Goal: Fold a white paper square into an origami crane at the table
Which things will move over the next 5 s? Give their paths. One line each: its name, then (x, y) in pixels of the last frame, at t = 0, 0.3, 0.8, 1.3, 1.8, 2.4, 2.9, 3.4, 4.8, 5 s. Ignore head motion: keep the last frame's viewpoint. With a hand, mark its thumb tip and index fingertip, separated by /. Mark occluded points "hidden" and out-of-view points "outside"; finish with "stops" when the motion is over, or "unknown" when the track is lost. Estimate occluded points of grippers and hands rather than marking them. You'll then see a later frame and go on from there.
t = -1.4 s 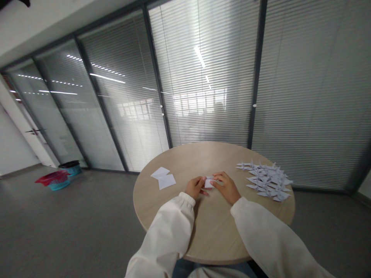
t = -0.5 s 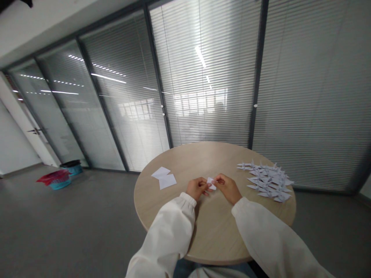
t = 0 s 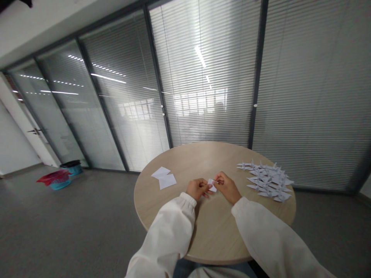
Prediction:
left hand: (213, 185)/(211, 187) (215, 187)/(212, 190) (214, 186)/(212, 190) (215, 189)/(212, 187) (208, 181)/(206, 183) (209, 180)/(209, 186) (209, 181)/(207, 187) (207, 178)/(207, 183) stops

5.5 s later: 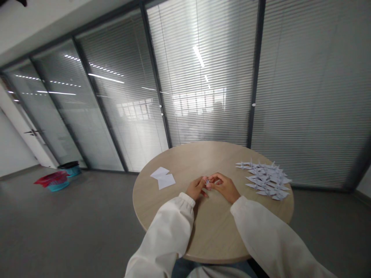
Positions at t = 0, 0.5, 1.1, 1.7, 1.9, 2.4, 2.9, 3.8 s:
left hand: (206, 178)/(211, 184) (210, 183)/(213, 188) (208, 179)/(208, 185) (207, 182)/(207, 177) (210, 186)/(210, 176) (213, 190)/(209, 174) (211, 186)/(213, 177) (205, 179)/(206, 178)
right hand: (208, 185)/(210, 180) (215, 176)/(214, 178) (212, 180)/(211, 179) (212, 182)/(213, 187) (212, 182)/(214, 187) (212, 181)/(213, 184) (212, 178)/(212, 179) (216, 180)/(208, 175)

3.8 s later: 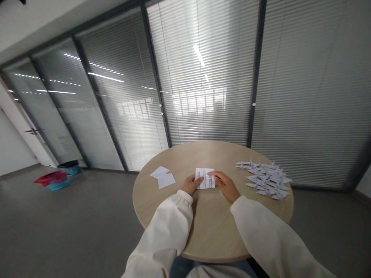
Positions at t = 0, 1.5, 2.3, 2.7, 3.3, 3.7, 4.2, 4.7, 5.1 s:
left hand: (205, 178)/(206, 178) (210, 183)/(202, 169) (211, 186)/(208, 176) (212, 187)/(209, 178) (210, 183)/(205, 175) (209, 182)/(204, 173) (206, 179)/(200, 171) (204, 177)/(198, 170) (200, 175)/(197, 170)

